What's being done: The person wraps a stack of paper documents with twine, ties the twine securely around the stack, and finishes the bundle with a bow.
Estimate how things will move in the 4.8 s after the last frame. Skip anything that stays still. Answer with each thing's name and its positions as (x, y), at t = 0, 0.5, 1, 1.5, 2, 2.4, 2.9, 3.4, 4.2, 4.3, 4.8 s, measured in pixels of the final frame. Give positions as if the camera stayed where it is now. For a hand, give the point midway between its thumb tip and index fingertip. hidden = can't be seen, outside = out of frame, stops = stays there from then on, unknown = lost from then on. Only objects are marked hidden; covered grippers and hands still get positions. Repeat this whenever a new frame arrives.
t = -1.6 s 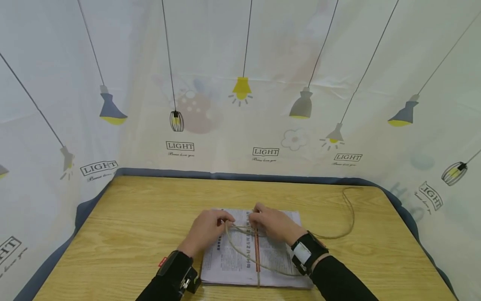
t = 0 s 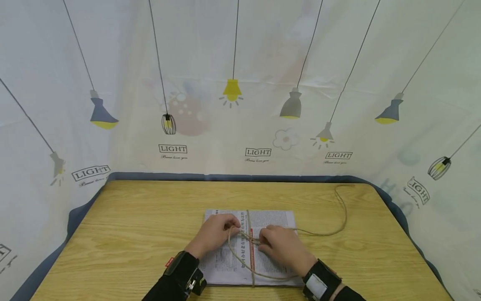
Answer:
left hand: (240, 224) (243, 237) (264, 252) (268, 256) (268, 257) (268, 258) (263, 273) (261, 282) (259, 283) (257, 282) (243, 273)
right hand: (260, 241) (268, 249) (269, 259) (289, 226) (291, 226) (290, 228) (292, 222) (289, 220) (286, 213) (285, 214) (287, 223)

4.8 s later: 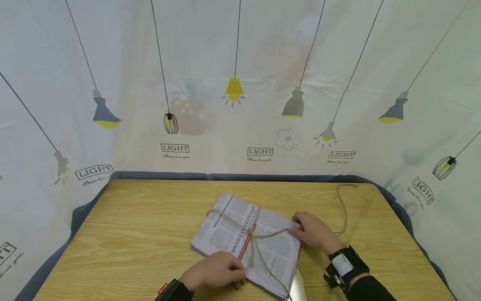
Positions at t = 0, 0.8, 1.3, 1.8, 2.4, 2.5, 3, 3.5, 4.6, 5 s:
length of tan twine: (250, 235) (249, 231) (251, 231) (256, 231) (263, 231) (264, 230) (261, 231) (261, 230) (250, 230) (249, 234)
left hand: (245, 272) (227, 247) (225, 241) (209, 231) (149, 216) (141, 218) (161, 226) (229, 237) (200, 226) (197, 230)
right hand: (289, 223) (285, 251) (282, 255) (291, 231) (299, 226) (300, 225) (290, 227) (283, 233) (286, 226) (289, 230)

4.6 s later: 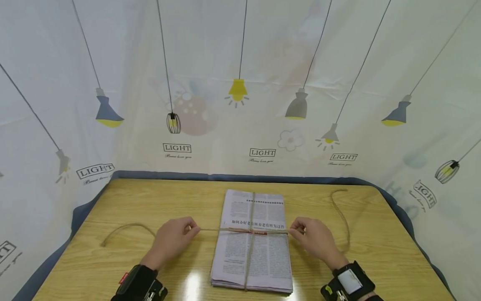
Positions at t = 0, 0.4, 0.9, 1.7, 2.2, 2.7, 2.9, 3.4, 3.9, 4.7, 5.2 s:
left hand: (202, 226) (199, 231) (197, 234) (200, 234) (196, 234) (196, 237) (198, 238) (199, 240) (197, 239) (200, 224) (244, 205)
right hand: (288, 228) (291, 232) (292, 235) (300, 238) (304, 238) (301, 239) (301, 234) (316, 226) (349, 216) (281, 189) (261, 195)

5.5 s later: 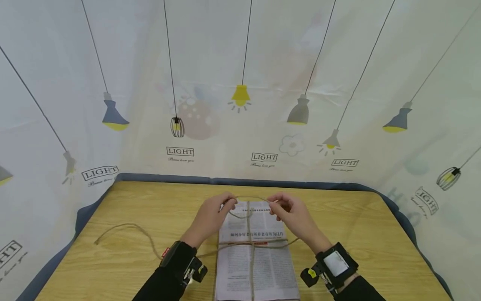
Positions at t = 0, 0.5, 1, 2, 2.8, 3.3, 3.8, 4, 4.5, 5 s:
left hand: (238, 200) (216, 198) (207, 211) (160, 251) (198, 207) (227, 188) (259, 195) (262, 204) (258, 212) (261, 195)
right hand: (268, 200) (276, 211) (277, 212) (277, 213) (274, 218) stops

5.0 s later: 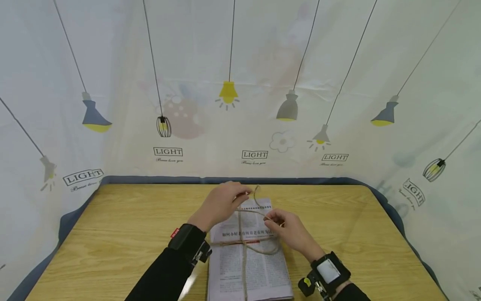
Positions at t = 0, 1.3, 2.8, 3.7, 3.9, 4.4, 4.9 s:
left hand: (251, 194) (250, 208) (248, 208) (215, 205) (204, 213) (203, 222) (182, 215)
right hand: (264, 217) (265, 216) (262, 225) (273, 229) (273, 229) (278, 229) (294, 222)

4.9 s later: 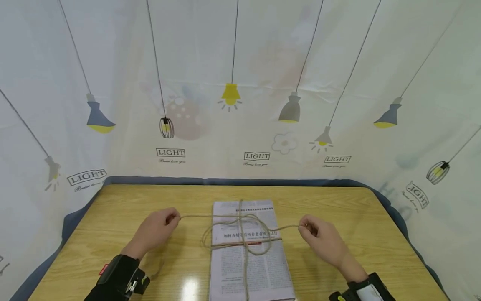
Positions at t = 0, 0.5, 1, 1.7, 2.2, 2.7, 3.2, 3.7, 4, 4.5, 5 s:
left hand: (184, 216) (163, 223) (154, 229) (208, 222) (224, 225) (221, 220) (214, 221) (208, 224) (203, 225) (211, 230) (224, 234)
right hand: (296, 224) (317, 220) (329, 222) (284, 227) (261, 232) (264, 222) (277, 220) (304, 224) (310, 226) (298, 231) (256, 243)

